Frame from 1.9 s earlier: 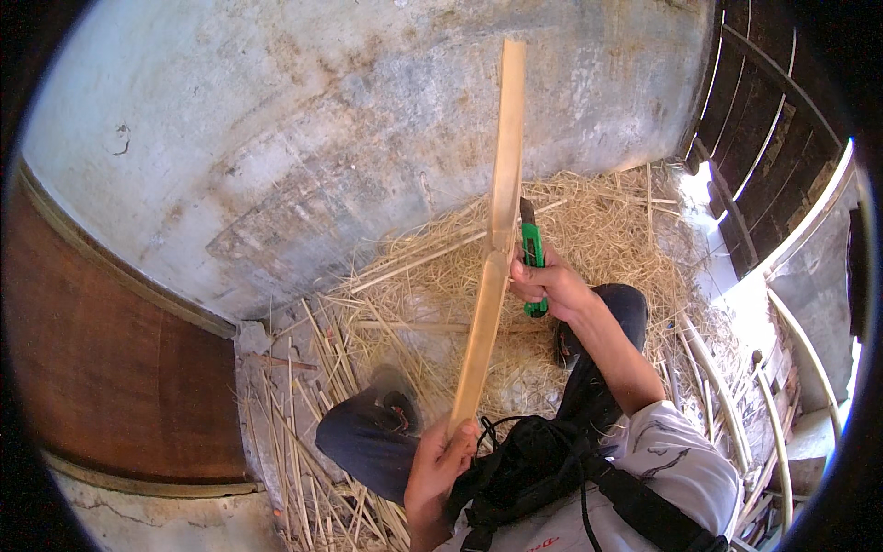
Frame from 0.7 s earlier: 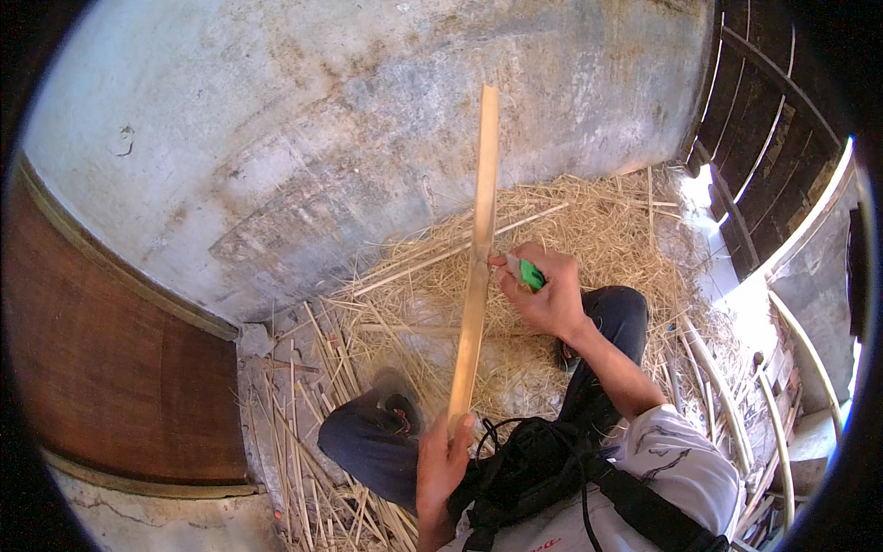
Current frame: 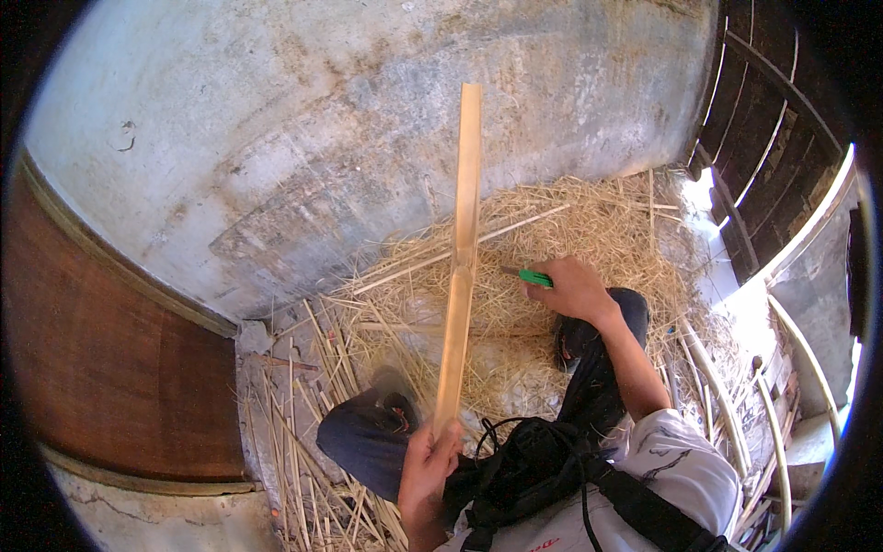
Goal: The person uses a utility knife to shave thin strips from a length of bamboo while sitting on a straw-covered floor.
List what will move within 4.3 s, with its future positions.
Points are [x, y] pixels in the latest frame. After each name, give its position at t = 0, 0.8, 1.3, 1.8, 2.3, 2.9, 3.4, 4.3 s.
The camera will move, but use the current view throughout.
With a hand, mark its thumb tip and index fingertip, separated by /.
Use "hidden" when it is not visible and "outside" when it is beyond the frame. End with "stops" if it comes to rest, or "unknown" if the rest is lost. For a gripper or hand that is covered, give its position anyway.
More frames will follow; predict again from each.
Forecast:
long split bamboo strip: [462, 268] [458, 265] [460, 263] [511, 240] [468, 206] [475, 200] [465, 205] [463, 214]
green utility knife: [537, 279] [538, 291] [536, 275] [550, 243] [515, 338] [507, 355] [501, 356] [503, 348]
left hand: [454, 424]/[458, 425] [448, 407]/[455, 415] [449, 410]/[458, 412] [463, 422]/[460, 408] [448, 400]/[455, 405] [456, 400]/[463, 405] [453, 407]/[459, 414] [450, 419]/[459, 429]
right hand: [528, 287]/[537, 277] [532, 309]/[543, 293] [513, 275]/[503, 275] [512, 250]/[513, 254] [501, 353]/[502, 326] [502, 372]/[503, 343] [498, 373]/[499, 342] [495, 364]/[497, 336]

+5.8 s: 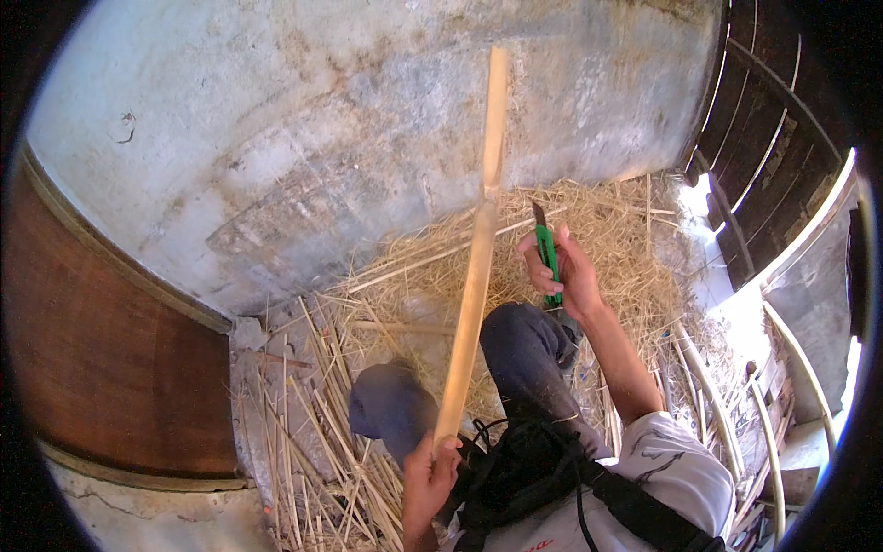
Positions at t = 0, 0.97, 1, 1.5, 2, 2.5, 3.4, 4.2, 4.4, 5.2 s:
long split bamboo strip: [481, 246] [502, 233] [506, 232] [550, 238] [484, 213] [511, 189] [477, 170] [458, 171] [456, 173] [504, 196]
green utility knife: [548, 254] [557, 238] [560, 238] [594, 242] [578, 241] [544, 228] [490, 364] [492, 348] [492, 347] [545, 237]
left hand: [451, 440]/[458, 446] [459, 426]/[467, 431] [459, 426]/[467, 431] [459, 433]/[469, 441] [442, 419]/[457, 420] [451, 409]/[453, 394] [449, 391]/[460, 398] [448, 404]/[454, 414] [446, 408]/[453, 418] [460, 445]/[458, 453]
right hand: [557, 227]/[524, 252] [529, 230]/[519, 231] [530, 230]/[520, 232] [580, 223]/[566, 233] [558, 241]/[559, 216] [497, 245]/[495, 233] [486, 380]/[485, 351] [487, 365]/[486, 334] [487, 361]/[487, 331] [536, 245]/[536, 229]

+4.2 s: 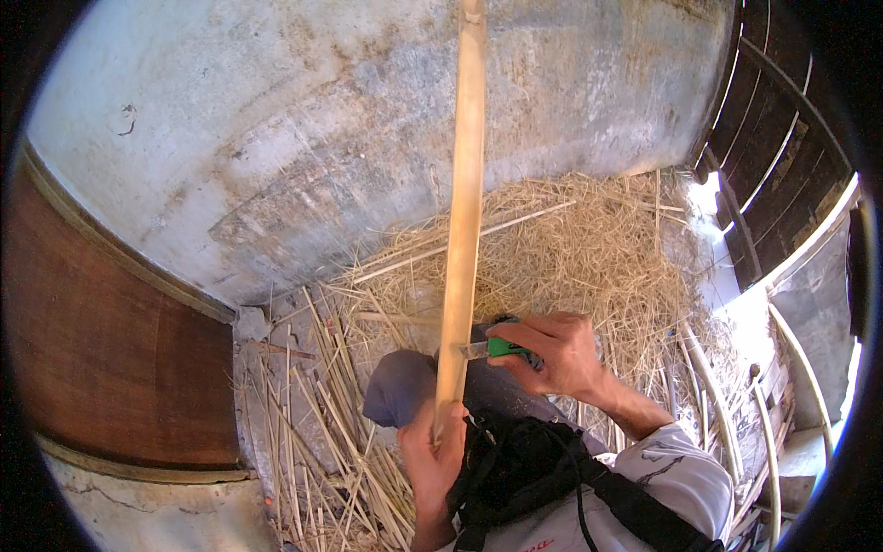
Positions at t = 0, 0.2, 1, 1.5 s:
long split bamboo strip: [468, 163] [466, 165] [514, 190] [503, 189]
green utility knife: [501, 348] [501, 346] [556, 233] [577, 251]
left hand: [453, 403]/[459, 414] [452, 407]/[458, 418] [464, 444]/[463, 451] [463, 433]/[469, 440]
right hand: [494, 365]/[495, 333] [494, 360]/[496, 330] [547, 241]/[547, 224] [571, 228]/[566, 238]

